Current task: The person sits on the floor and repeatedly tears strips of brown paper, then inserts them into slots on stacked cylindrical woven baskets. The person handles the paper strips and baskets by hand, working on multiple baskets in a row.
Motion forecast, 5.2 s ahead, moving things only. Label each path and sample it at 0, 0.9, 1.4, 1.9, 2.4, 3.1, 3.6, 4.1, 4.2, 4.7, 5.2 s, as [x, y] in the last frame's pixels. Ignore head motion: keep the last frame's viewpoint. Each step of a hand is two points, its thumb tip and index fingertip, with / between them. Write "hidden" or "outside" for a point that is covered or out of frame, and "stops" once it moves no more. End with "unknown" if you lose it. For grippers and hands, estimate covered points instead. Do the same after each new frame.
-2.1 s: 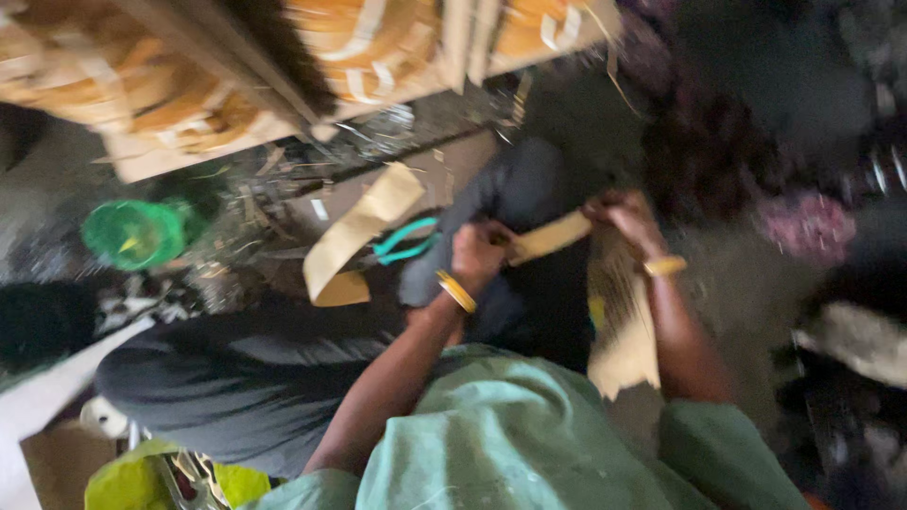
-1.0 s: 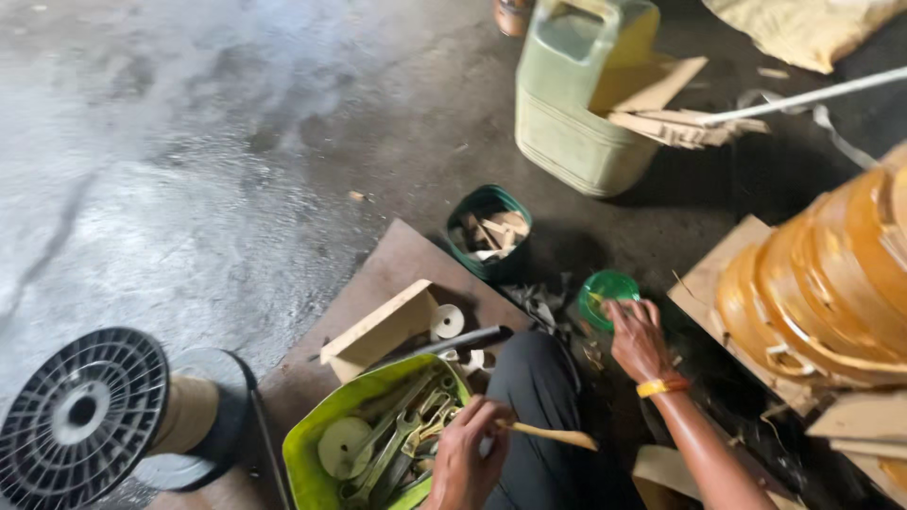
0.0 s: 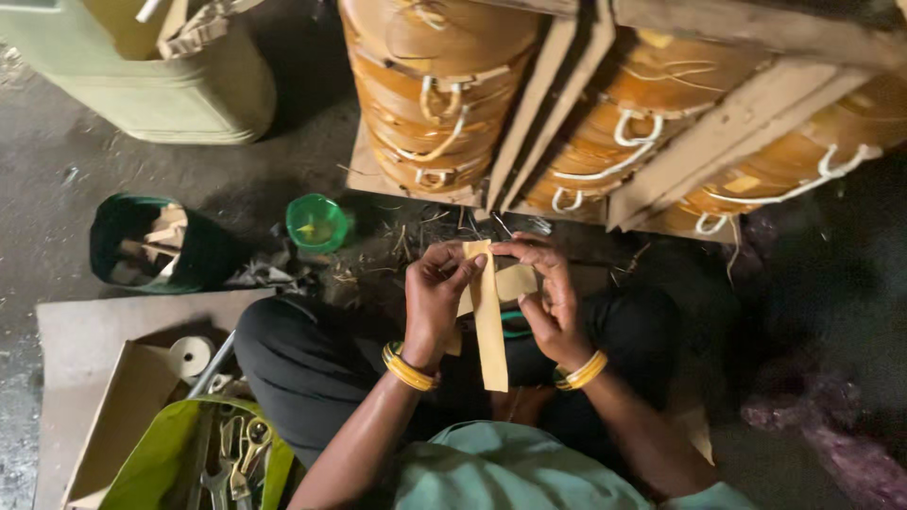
narrow brown paper strip: [488, 315] [681, 226] [681, 228] [712, 187] [704, 194] [680, 152] [685, 144] [676, 166] [696, 161] [663, 109] [657, 98]
left hand: [482, 256]/[479, 249] [681, 200]/[681, 160] [700, 142]/[722, 121] [727, 110]/[732, 84] [729, 114]/[725, 105] [697, 127]/[696, 122] [697, 154]/[711, 124] [682, 145]/[682, 137] [675, 148]/[682, 132] [669, 137]/[656, 129] [655, 155]/[642, 139]
right hand: [520, 296]/[519, 259] [685, 217]/[683, 213] [684, 192]/[677, 178] [698, 155]/[683, 140] [675, 165]/[664, 141] [661, 159]/[649, 143] [680, 148]/[671, 133] [684, 180]/[683, 151] [712, 161]/[709, 147] [755, 121]/[728, 122] [683, 145]/[683, 115]

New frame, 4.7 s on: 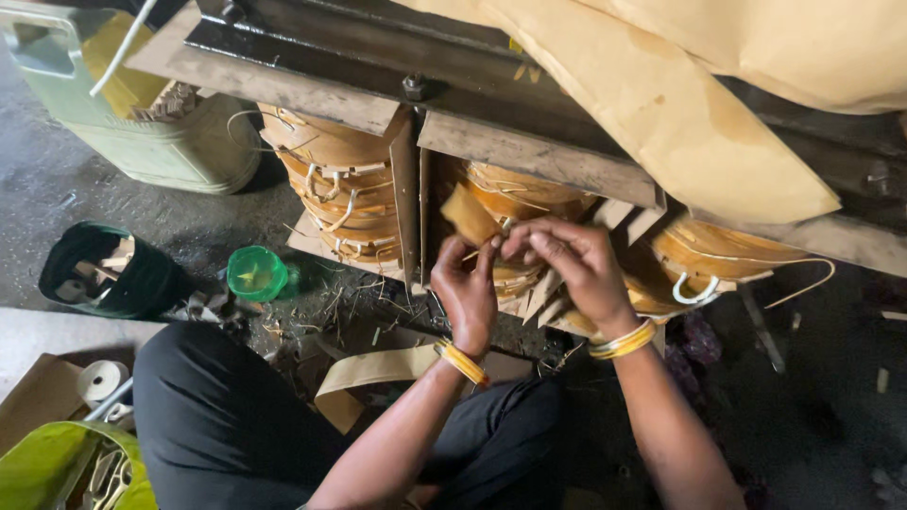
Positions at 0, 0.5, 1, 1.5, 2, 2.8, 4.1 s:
narrow brown paper strip: [472, 217] [481, 207] [487, 254] [486, 260] [488, 294] [489, 209] [465, 262]
left hand: [495, 242]/[482, 234] [482, 256]/[476, 240] [485, 266]/[478, 249] [490, 272]/[476, 259] [494, 276]/[485, 287] [488, 235]/[487, 239] [460, 276]/[447, 271]
right hand: [533, 238]/[513, 236] [501, 250]/[493, 225] [494, 242]/[495, 233] [498, 247]/[490, 242] [515, 267]/[493, 249] [506, 238]/[528, 233] [472, 254]/[470, 255]

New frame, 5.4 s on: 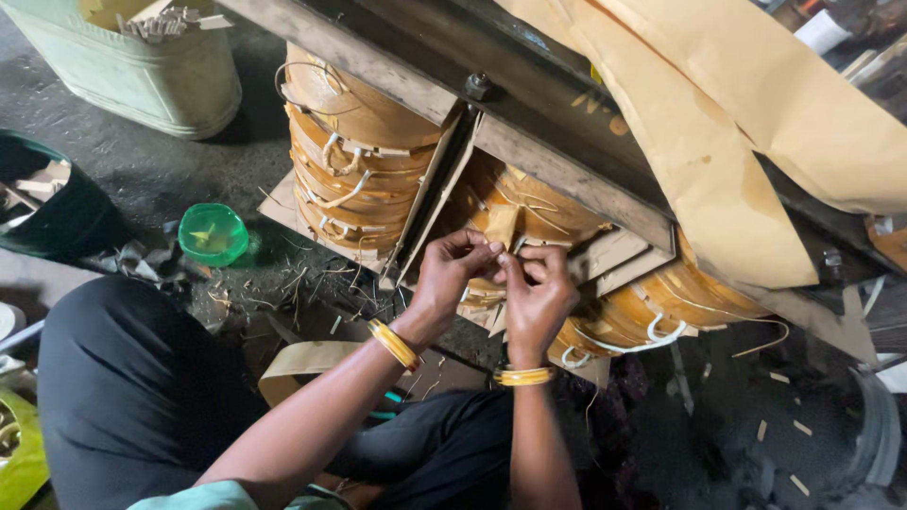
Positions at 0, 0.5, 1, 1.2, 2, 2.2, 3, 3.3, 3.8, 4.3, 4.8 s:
narrow brown paper strip: [500, 227] [483, 269] [477, 247] [492, 251] [502, 240] [494, 243] [492, 249] [496, 250] [488, 245] [486, 248] [482, 240]
left hand: [495, 246]/[498, 248] [480, 250]/[492, 236] [477, 245]/[463, 242] [495, 233]/[480, 235] [500, 243]/[494, 236] [486, 241]/[490, 230] [469, 239]/[468, 238] [474, 235]/[468, 247] [463, 243]/[465, 234] [461, 224]/[471, 228] [465, 225]/[484, 231]
right hand: [506, 255]/[521, 253] [486, 256]/[486, 251] [495, 273]/[496, 254] [487, 269]/[509, 244] [481, 271]/[522, 239] [487, 263]/[503, 240] [321, 306]/[337, 290] [195, 235]/[153, 195] [199, 224]/[161, 186] [485, 296]/[503, 291] [486, 236]/[489, 228]

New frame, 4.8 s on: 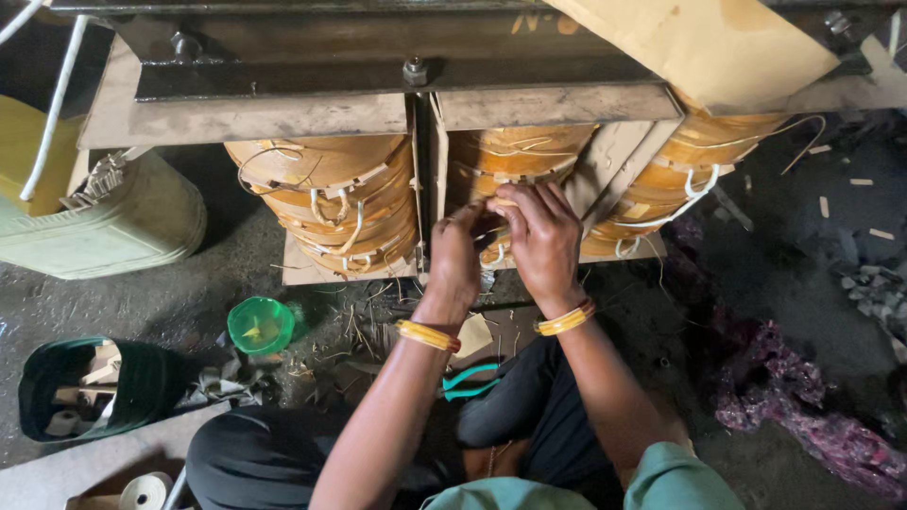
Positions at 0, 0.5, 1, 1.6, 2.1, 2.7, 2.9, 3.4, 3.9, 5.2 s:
narrow brown paper strip: [497, 205] [510, 199] [518, 198] [509, 206] [520, 207] stops
long curled brown paper strip: [472, 336] [472, 336] [472, 336] [472, 336] [472, 336] [439, 349] [468, 351] [463, 378] [446, 368] [446, 368]
torn brown paper strip: hidden hidden hidden hidden hidden hidden hidden [559, 337] [596, 363] [641, 376]
left hand: [474, 201]/[493, 195] [510, 206]/[513, 195] [512, 204]/[509, 197] [513, 209]/[512, 195] [506, 210]/[505, 210] [440, 336]/[428, 327] [454, 350]/[445, 346] [476, 331]/[474, 332] [569, 359]/[573, 353] [588, 390]/[576, 378]
right hand: [504, 206]/[504, 198] [513, 195]/[516, 188] [531, 234]/[529, 222] [527, 203]/[531, 193] [528, 289]/[529, 274] [475, 324]/[477, 319] [503, 332]/[508, 326] [602, 346]/[592, 345] [635, 358]/[625, 358] [576, 350]/[582, 321]

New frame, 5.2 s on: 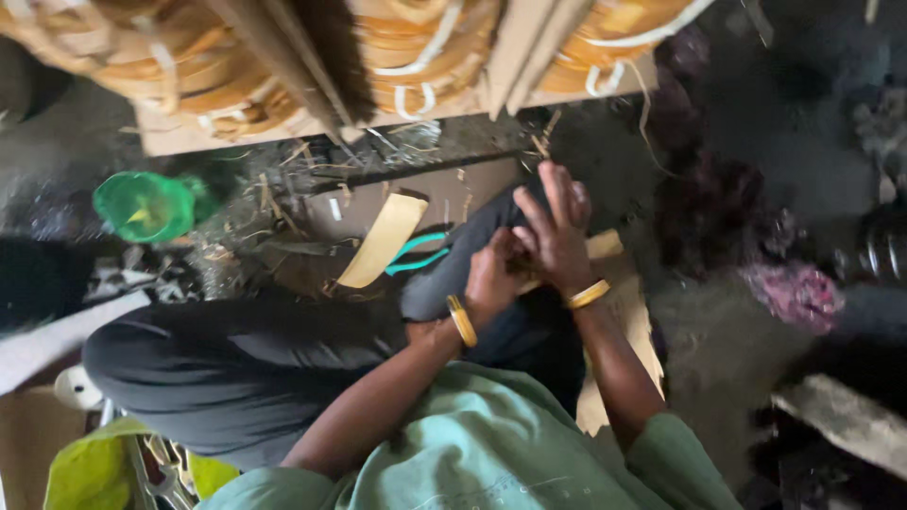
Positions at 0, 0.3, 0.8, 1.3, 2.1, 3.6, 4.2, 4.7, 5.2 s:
torn brown paper strip: [595, 249] [403, 273] [151, 396] [41, 401] [315, 306] [440, 143] [468, 123] [450, 91] [449, 96]
left hand: [534, 267]/[520, 254] [373, 311]/[370, 298] [120, 465]/[136, 434] [40, 445]/[40, 432] [269, 249]/[290, 240] [416, 79]/[402, 63] [428, 78]/[421, 73] [454, 106]/[451, 90] [464, 102]/[461, 82]
right hand: [518, 227]/[526, 190] [529, 181]/[523, 147] [122, 245]/[33, 230] [123, 245]/[39, 243] [333, 244]/[299, 246] [428, 108]/[416, 103] [444, 109]/[431, 108] [449, 103]/[440, 94] [445, 106]/[440, 103]

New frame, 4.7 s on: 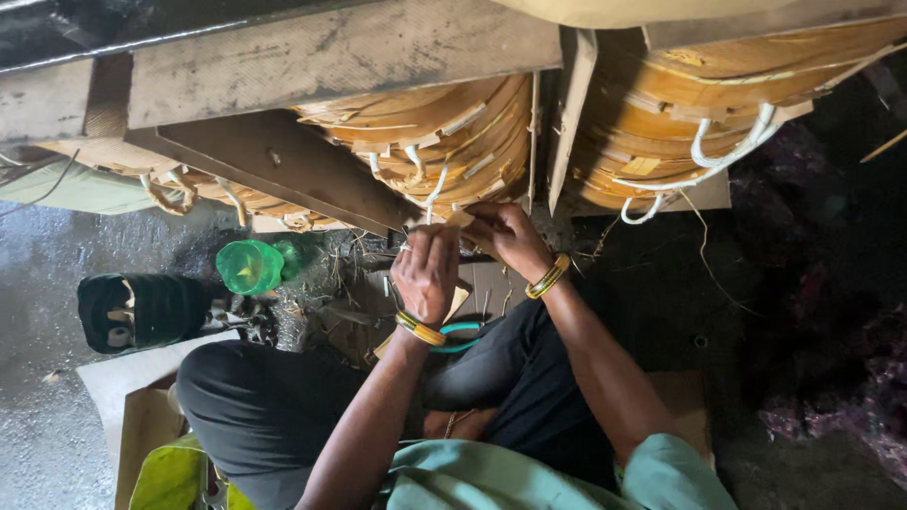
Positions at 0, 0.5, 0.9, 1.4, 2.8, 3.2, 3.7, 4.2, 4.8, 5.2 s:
torn brown paper strip: [462, 221] [458, 228] [469, 233] [448, 252] [422, 253] [440, 282] [420, 228] [424, 225] [428, 257] [424, 227]
left hand: [455, 241]/[451, 229] [457, 243]/[453, 229] [455, 238]/[450, 231] [428, 260]/[430, 232] [436, 261]/[422, 260] [429, 246]/[441, 260] [421, 226]/[429, 225] [417, 256]/[413, 230] [420, 241]/[424, 246] [419, 236]/[423, 225]
right hand: [468, 226]/[463, 216] [464, 228]/[463, 224] [480, 245]/[465, 228] [453, 251]/[461, 257] [426, 243]/[415, 236] [431, 263]/[409, 251] [418, 238]/[421, 226] [416, 245]/[420, 242] [458, 251]/[437, 228] [432, 242]/[437, 229]

